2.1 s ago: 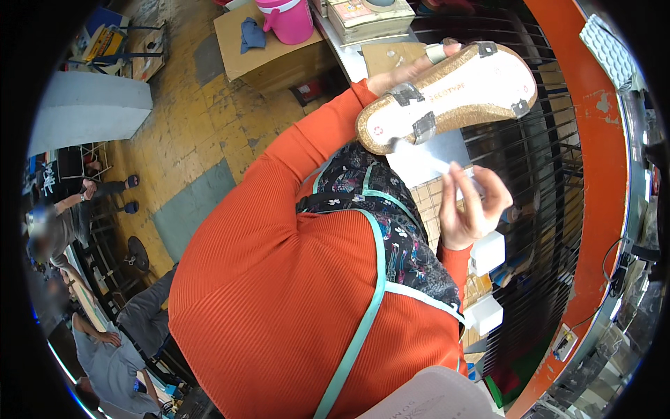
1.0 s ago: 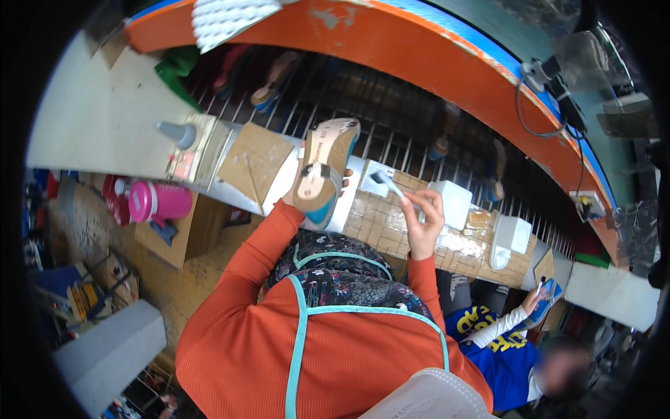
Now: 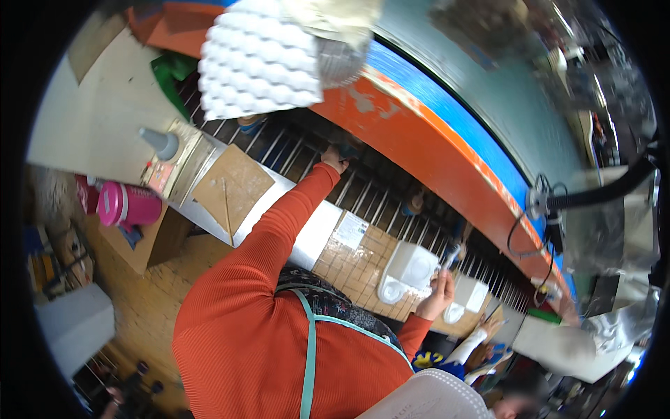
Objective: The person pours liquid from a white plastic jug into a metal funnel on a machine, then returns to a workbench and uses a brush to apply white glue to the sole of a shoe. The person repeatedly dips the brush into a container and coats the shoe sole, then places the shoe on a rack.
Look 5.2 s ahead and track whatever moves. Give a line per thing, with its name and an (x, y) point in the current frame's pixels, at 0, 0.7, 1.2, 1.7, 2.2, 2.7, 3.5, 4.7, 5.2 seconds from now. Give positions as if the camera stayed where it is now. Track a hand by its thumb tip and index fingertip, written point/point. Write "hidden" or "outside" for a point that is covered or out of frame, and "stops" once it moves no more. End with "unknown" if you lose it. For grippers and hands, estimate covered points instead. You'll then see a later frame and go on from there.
cork-soled sandal on blue last: (349, 147) (320, 150) (340, 165) stops
cork-soled sandal on blue last: (459, 236) (453, 242) (462, 244) (384, 307) (341, 309) (314, 323) (392, 314) (393, 318) (399, 316)
white glue brush: (450, 260) hidden hidden (450, 319) (396, 298) (395, 295) (424, 333) (450, 309) (445, 318)
left hand: (334, 140)/(341, 141) (301, 147)/(313, 147) (330, 168)/(334, 175) (375, 308)/(387, 302) (333, 389)/(334, 276) (357, 364)/(334, 330) (398, 315)/(406, 312) (398, 320)/(410, 326) (405, 319)/(417, 322)
right hand: (443, 272)/(441, 269) (454, 236)/(465, 245) (474, 236)/(483, 241) (428, 333)/(432, 325) (398, 306)/(399, 306) (398, 302)/(395, 303) (423, 343)/(432, 341) (451, 319)/(463, 316) (446, 328)/(457, 325)

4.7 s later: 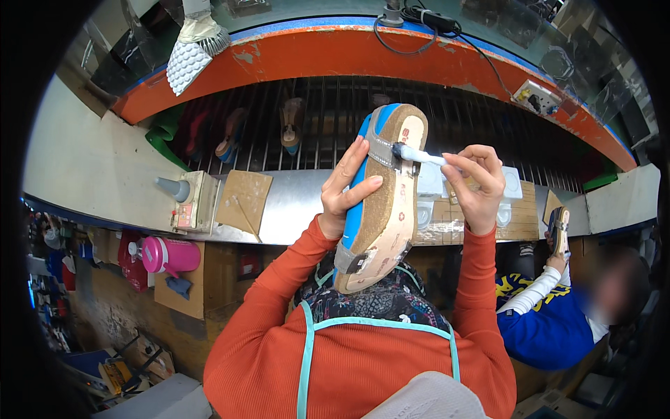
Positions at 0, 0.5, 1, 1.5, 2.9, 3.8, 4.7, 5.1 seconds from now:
cork-soled sandal on blue last: (381, 197) (384, 190) (381, 194) hidden (365, 187) (367, 180) (379, 186) (382, 196)
white glue brush: (429, 158) (434, 172) (425, 173) (412, 205) (410, 203) (405, 216) (409, 236) (409, 251)
right hand: (441, 170)/(447, 157) (445, 183)/(451, 172) (436, 188)/(443, 177) (419, 215)/(426, 204) (419, 217)/(423, 208) (416, 230)/(424, 219) (421, 245)/(430, 235) (422, 251)/(434, 243)

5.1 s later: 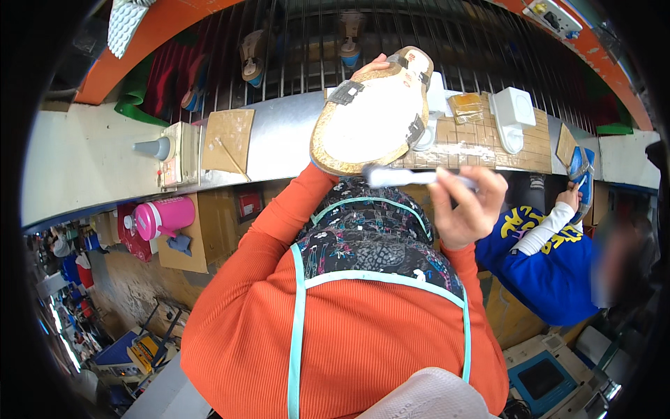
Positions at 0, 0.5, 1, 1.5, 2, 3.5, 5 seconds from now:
cork-soled sandal on blue last: (373, 113) (376, 123) (296, 130) (304, 122) (381, 117) (369, 109) (313, 90)
white glue brush: (410, 178) (418, 184) (437, 149) (432, 153) (416, 115) (409, 134) (379, 140)
left hand: (384, 100)/(387, 58) (400, 129)/(394, 79) (216, 124)/(313, 80) (250, 110)/(315, 93) (346, 106)/(373, 93) (339, 58)/(374, 59) (274, 60)/(313, 54)
right hand: (426, 179)/(441, 169) (424, 186)/(437, 177) (443, 156)/(446, 156) (439, 156)/(435, 162) (430, 133)/(438, 120) (421, 144)/(429, 133) (397, 152)/(402, 138)

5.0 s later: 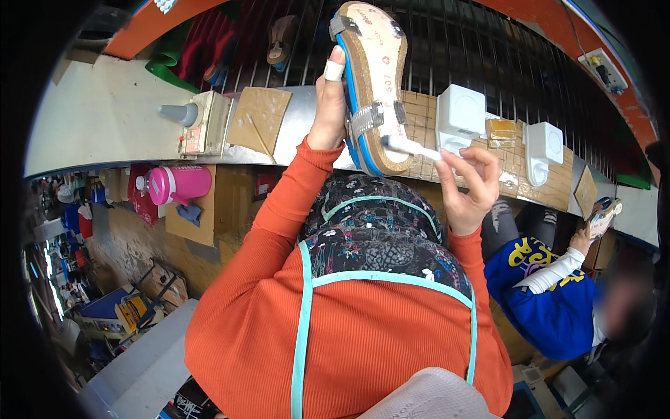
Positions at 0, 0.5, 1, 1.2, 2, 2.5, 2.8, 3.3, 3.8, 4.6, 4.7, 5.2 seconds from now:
cork-soled sandal on blue last: (372, 89) (383, 94) (396, 112) (409, 119) (441, 127) (412, 96) (420, 67) (432, 61) (432, 61) (438, 66) (436, 65) (419, 42)
cork-soled sandal on blue last: (385, 35) (385, 35) (385, 35) (385, 35) (385, 35) (385, 35) (385, 35) (385, 35) (341, 32) (334, 41) stops
white glue brush: (421, 151) (410, 156) (400, 192) (415, 180) (480, 124) (482, 166) (485, 191) (479, 183) (448, 75) (451, 65) (449, 67) (466, 175)
left hand: (331, 48)/(369, 51) (356, 42)/(397, 51) (375, 54)/(414, 62) (385, 58)/(424, 67) (411, 81)/(436, 98) (391, 83)/(422, 97) (405, 56)/(429, 72) (386, 65)/(357, 52) (352, 40)/(331, 18) (343, 82)/(308, 52) (342, 92)/(305, 61) (313, 143)/(302, 126)
right hand: (436, 167)/(444, 155) (425, 168)/(438, 154) (421, 192)/(426, 183) (431, 187)/(441, 178) (483, 147)/(494, 139) (480, 178)/(485, 175) (482, 205)/(484, 203) (477, 197)/(476, 195) (426, 83)/(431, 92) (427, 70)/(449, 69) (425, 72)/(446, 72) (471, 191)/(474, 188)

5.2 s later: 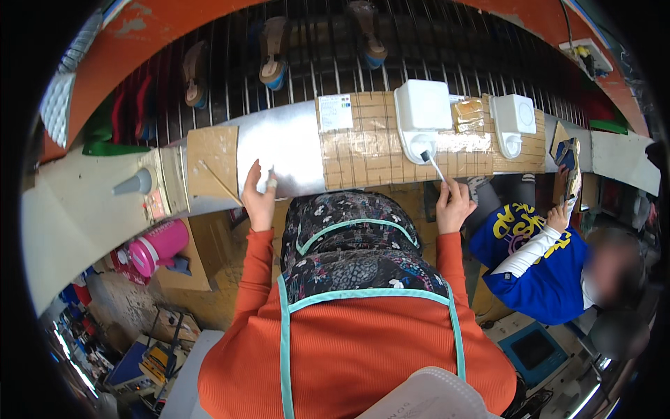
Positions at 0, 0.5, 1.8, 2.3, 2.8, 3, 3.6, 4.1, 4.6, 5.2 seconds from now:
white glue brush: (437, 170) (436, 152) (445, 182) stops
blue-gray plastic cone: (134, 183) (134, 183) (328, 179) (190, 127) (435, 139) (427, 144) (434, 149) stops
off-white plastic cone: hidden hidden hidden (410, 197) (453, 222) (430, 203) (144, 197) (138, 186) stops
left hand: (273, 175)/(257, 159) (173, 199)/(157, 201) (308, 163)/(304, 153) (156, 138)/(157, 125) (437, 145)/(436, 124) (431, 154)/(422, 118) (147, 191)/(138, 191) (154, 182)/(123, 187) (231, 214)/(206, 173) (337, 178)/(315, 122)
right hand: (444, 184)/(446, 179) (438, 158)/(440, 146) (343, 218)/(350, 150) (419, 219)/(412, 178) (440, 247)/(451, 192) (417, 231)/(428, 175) (245, 208)/(221, 160) (185, 192)/(172, 176) (213, 193)/(212, 196) (345, 199)/(336, 197)

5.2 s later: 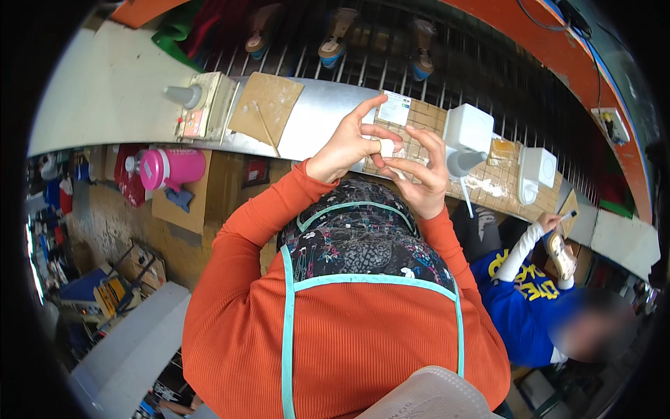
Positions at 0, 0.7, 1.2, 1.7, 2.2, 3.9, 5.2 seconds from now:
left hand: (392, 144)/(386, 98) (303, 199)/(305, 155) (191, 207)/(191, 167) (194, 194)/(173, 167) (184, 214)/(173, 201) (109, 201)/(112, 199) (103, 193)/(108, 194)
right hand: (392, 164)/(390, 156) (294, 155)/(280, 138) (181, 165)/(182, 161) (182, 119)/(185, 92) (181, 139)/(185, 102) (119, 169)/(108, 168) (98, 167)/(90, 162)

